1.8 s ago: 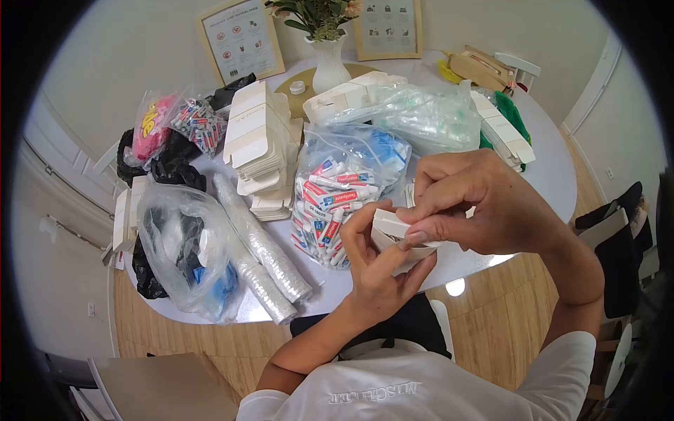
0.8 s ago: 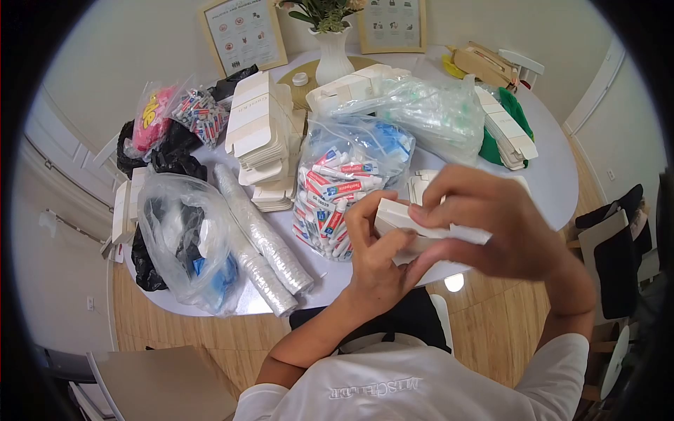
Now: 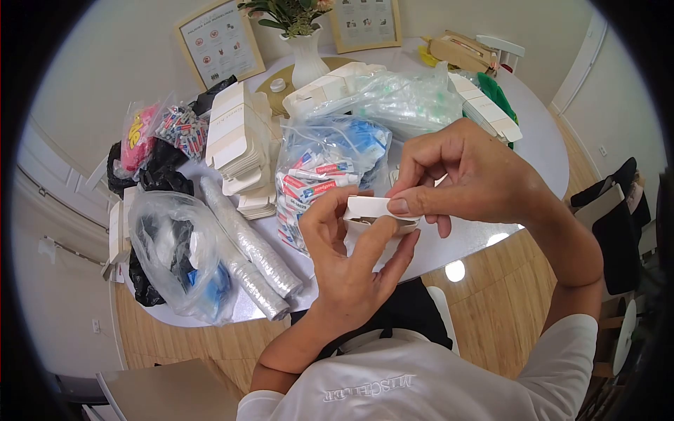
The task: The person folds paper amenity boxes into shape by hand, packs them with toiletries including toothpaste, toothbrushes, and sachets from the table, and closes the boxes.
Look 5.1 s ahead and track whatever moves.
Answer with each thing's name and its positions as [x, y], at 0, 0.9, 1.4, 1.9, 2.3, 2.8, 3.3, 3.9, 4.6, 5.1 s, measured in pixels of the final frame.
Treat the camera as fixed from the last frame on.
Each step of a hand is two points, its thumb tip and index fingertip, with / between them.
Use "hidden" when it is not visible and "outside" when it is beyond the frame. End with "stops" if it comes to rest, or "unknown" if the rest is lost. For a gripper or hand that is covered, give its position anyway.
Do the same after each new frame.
cream paper Guest Kit box: [379, 216] [380, 210] [383, 213] [380, 212] [372, 211] [369, 210] [370, 208] [383, 229] [382, 217] [390, 188]
left hand: [405, 234]/[404, 220] [409, 223]/[409, 209] [404, 229]/[406, 214] [405, 230]/[408, 212] [407, 231]/[412, 213] [408, 231]/[411, 212] [412, 229]/[413, 213] [408, 236]/[334, 184] [406, 231]/[329, 180] [324, 286]/[289, 235]
right hand: [399, 209]/[403, 208] [406, 203]/[405, 193] [407, 209]/[400, 200] [404, 205]/[406, 195] [403, 207]/[406, 202] [406, 204]/[406, 202] [409, 202]/[411, 196] [384, 219]/[382, 208] [391, 227]/[353, 181] [444, 126]/[435, 106]

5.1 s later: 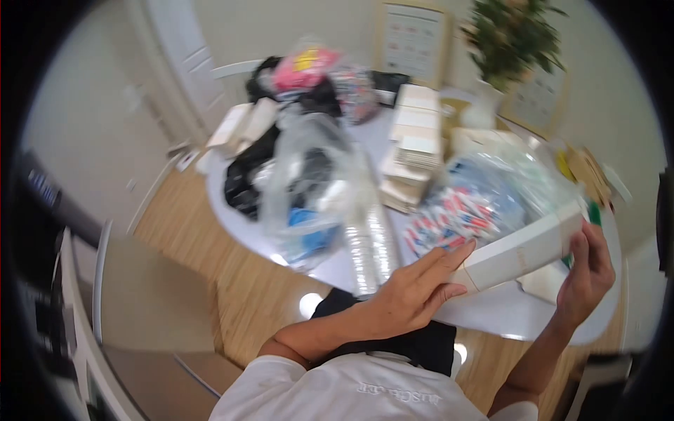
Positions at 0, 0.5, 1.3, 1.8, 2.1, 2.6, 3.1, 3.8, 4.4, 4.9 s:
cream paper Guest Kit box: [518, 253] [229, 105] [257, 117] stops
cream paper Guest Kit box: [544, 282] [544, 282] [530, 269] [579, 250] [532, 118] [430, 65] [437, 85] [437, 82] [446, 96] [440, 104]
left hand: [455, 294]/[464, 242] [220, 120]/[220, 114] [276, 110]/[273, 91] [511, 220]/[509, 209] [498, 103]/[503, 94] [439, 43]/[456, 50] [432, 56]/[463, 80] [413, 30]/[442, 64] [466, 82]/[461, 81] [446, 80]/[450, 77]
right hand: [579, 235]/[581, 220] [519, 227]/[515, 209] [545, 279]/[547, 265] [594, 258]/[594, 248] [550, 182]/[562, 161] [477, 140]/[469, 114] [483, 143]/[484, 105] [491, 160]/[485, 123] [463, 140]/[461, 134] [476, 158]/[477, 135]

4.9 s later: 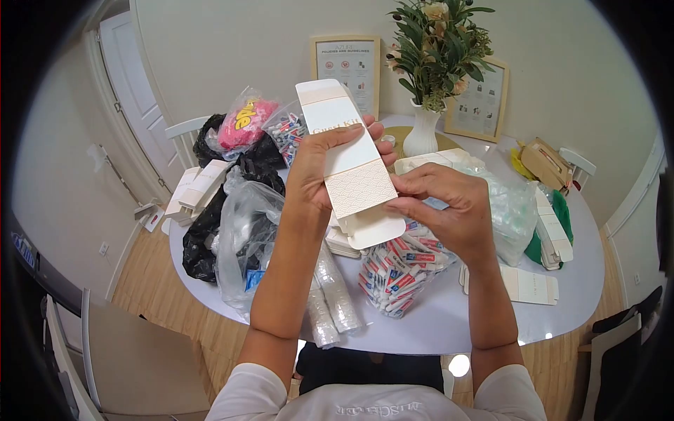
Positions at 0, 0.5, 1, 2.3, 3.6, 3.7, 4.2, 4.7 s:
cream paper Guest Kit box: [349, 158] [344, 146] [333, 140] [354, 156] [334, 140] [342, 141] [336, 141] [321, 142]
left hand: [358, 126]/[367, 119] [365, 123]/[373, 117] [334, 100]/[352, 107] [356, 109]/[365, 109] [333, 103]/[349, 109] [346, 109]/[359, 113] [346, 116]/[357, 118] [340, 125]/[337, 118]
right hand: [397, 202]/[394, 180] [404, 182]/[411, 177] [397, 213]/[378, 194] [377, 195]/[380, 175] [403, 191]/[406, 157] [401, 195]/[402, 165] [377, 212]/[385, 197] [376, 196]/[399, 172]

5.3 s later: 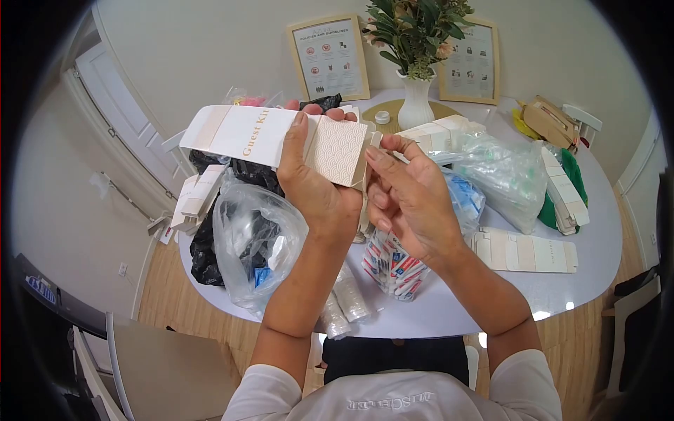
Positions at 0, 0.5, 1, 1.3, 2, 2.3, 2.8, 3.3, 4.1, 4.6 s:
cream paper Guest Kit box: [286, 140] [286, 140] [284, 138] [285, 135] [297, 133] [314, 128] [311, 120] [310, 101] [289, 179] [193, 320]
left hand: [299, 116]/[297, 103] [296, 114]/[300, 105] [318, 116]/[306, 98] [312, 114]/[305, 103] [320, 114]/[320, 100] [337, 114]/[344, 99] [330, 104]/[343, 97] [345, 103]/[356, 92] [233, 136]/[291, 78] [188, 318]/[197, 291]
right hand: [375, 151]/[378, 146] [353, 182]/[379, 140] [361, 171]/[381, 136] [366, 156]/[371, 139] [369, 166]/[378, 158] [359, 172]/[387, 147] [342, 182]/[385, 130] [355, 160]/[372, 111] [339, 214]/[305, 234] [256, 272]/[253, 265]

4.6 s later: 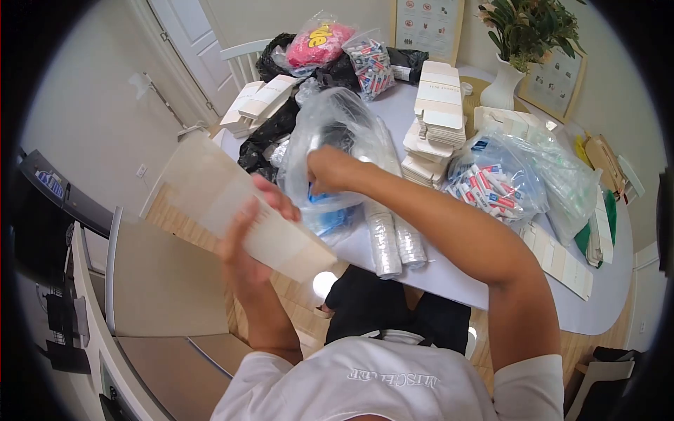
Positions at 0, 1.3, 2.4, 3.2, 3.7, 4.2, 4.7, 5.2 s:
cream paper Guest Kit box: [251, 214] [316, 233] [276, 248] [292, 270] [373, 223] [473, 161] [476, 193] [459, 191]
small white wrapped toiletry: hidden hidden [267, 155] [313, 222] hidden hidden hidden hidden
left hand: [248, 209]/[266, 181] [281, 216]/[336, 208] [245, 267]/[299, 222] [268, 297]/[320, 240] [306, 236]/[408, 214] [460, 142]/[487, 153] [446, 199]/[482, 187] [445, 171]/[468, 180]
right hand: [316, 187]/[313, 179] [339, 130]/[335, 119] [262, 145]/[261, 141] [289, 249]/[273, 236] [530, 167]/[525, 157] [517, 191]/[513, 174] [589, 154]/[594, 127] [524, 157]/[538, 152]

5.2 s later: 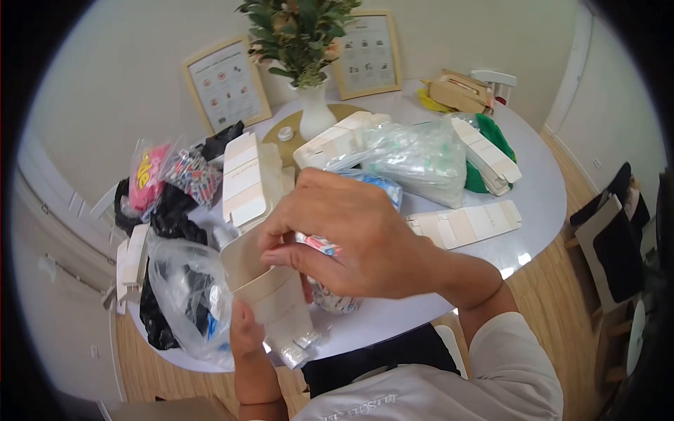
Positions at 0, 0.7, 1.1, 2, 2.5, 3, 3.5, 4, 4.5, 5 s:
cream paper Guest Kit box: [272, 295] [285, 285] [274, 284] [266, 288] [270, 291] [250, 300] [249, 306] [389, 306] [420, 295] [415, 295]
white toothbrush in clear wrapper: hidden hidden hidden [289, 143] [205, 228] hidden hidden hidden hidden hidden
left hand: [238, 299]/[284, 269] [247, 272]/[306, 261] [231, 258]/[292, 251] [229, 290]/[292, 253] [215, 273]/[289, 248] [192, 275]/[247, 225] [188, 290]/[253, 238] [343, 299]/[379, 264] [401, 288]/[422, 259] [398, 293]/[420, 258]
right hand: [276, 252]/[281, 240] [343, 153]/[342, 144] [346, 166]/[340, 156] [306, 47]/[303, 31] [180, 199]/[198, 194] [201, 276]/[215, 261] [244, 321]/[231, 276] [404, 307]/[404, 281] [432, 282]/[426, 270] [431, 318]/[426, 296]

